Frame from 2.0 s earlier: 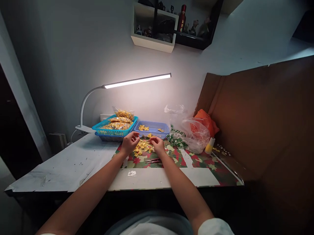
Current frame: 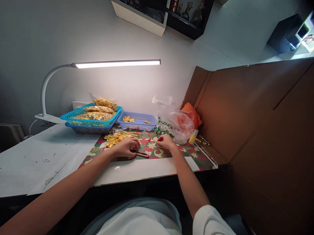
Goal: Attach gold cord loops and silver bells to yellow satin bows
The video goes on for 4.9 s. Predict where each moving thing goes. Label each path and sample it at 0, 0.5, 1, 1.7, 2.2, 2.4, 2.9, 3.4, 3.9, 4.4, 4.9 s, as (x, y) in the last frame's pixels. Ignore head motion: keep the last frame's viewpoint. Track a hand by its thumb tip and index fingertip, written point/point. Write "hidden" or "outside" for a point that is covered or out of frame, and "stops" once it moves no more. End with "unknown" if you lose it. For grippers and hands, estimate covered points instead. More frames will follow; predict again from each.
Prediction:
left hand: (136, 153)/(137, 153) (137, 140)/(134, 142) (137, 137)/(135, 138) (137, 134)/(137, 135) (129, 132)/(127, 133) (131, 132)/(130, 129) (136, 135)/(142, 133) (141, 137)/(140, 138) (136, 133)/(134, 135) (139, 138)/(137, 140) (137, 135)/(138, 138)
right hand: (155, 139)/(156, 138) (145, 135)/(145, 134) (146, 133)/(146, 132) (139, 134)/(140, 135) (150, 131)/(150, 130) (151, 130)/(151, 130) (143, 133)/(145, 134) (140, 132)/(141, 132) (138, 136)/(138, 131) (142, 133)/(141, 133) (143, 133)/(142, 133)

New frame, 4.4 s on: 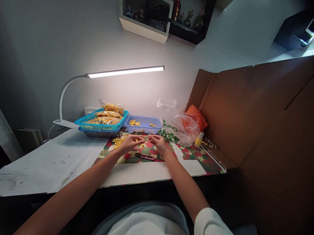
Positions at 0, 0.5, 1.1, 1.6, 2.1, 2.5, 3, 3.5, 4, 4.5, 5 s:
right hand: (148, 136)/(147, 136) (149, 136)/(148, 136) (145, 141)/(145, 141) (145, 141)/(145, 141) (144, 141)/(145, 141) (145, 141)/(146, 143) (144, 142)/(146, 144) (144, 142)/(147, 145) (145, 142)/(147, 144) (145, 143)/(146, 145) (145, 142)/(144, 144)

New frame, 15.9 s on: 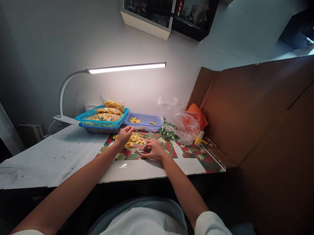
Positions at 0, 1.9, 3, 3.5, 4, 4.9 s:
small dark thread snips: (144, 152) hidden (149, 138) (149, 138) (150, 136) hidden
thin gold cord: (133, 129) (146, 134) (146, 134) (146, 134) (145, 134) hidden
left hand: (136, 129)/(137, 129) (145, 135)/(146, 136) (145, 135)/(146, 137) (145, 135)/(145, 138) (144, 133)/(144, 136) (163, 152)/(157, 155)

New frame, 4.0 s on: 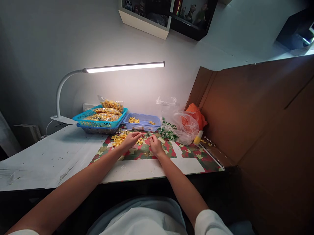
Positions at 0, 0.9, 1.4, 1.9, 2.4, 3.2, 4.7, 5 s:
small dark thread snips: (149, 136) hidden hidden hidden (155, 144) hidden hidden hidden
yellow satin bow: hidden hidden hidden (140, 142) (140, 140) (142, 134) (145, 139) (145, 140)
left hand: (143, 133)/(143, 136) (161, 152)/(156, 155) (156, 131)/(155, 133) (162, 156)/(159, 159) (142, 140)/(142, 138) (144, 136)/(145, 134) stops
right hand: (147, 137)/(146, 136) (148, 134)/(145, 134) (151, 134)/(147, 137) (150, 134)/(148, 132) (153, 134)/(152, 133) (150, 136)/(149, 137) (148, 142)/(146, 144) (149, 142)/(145, 144)

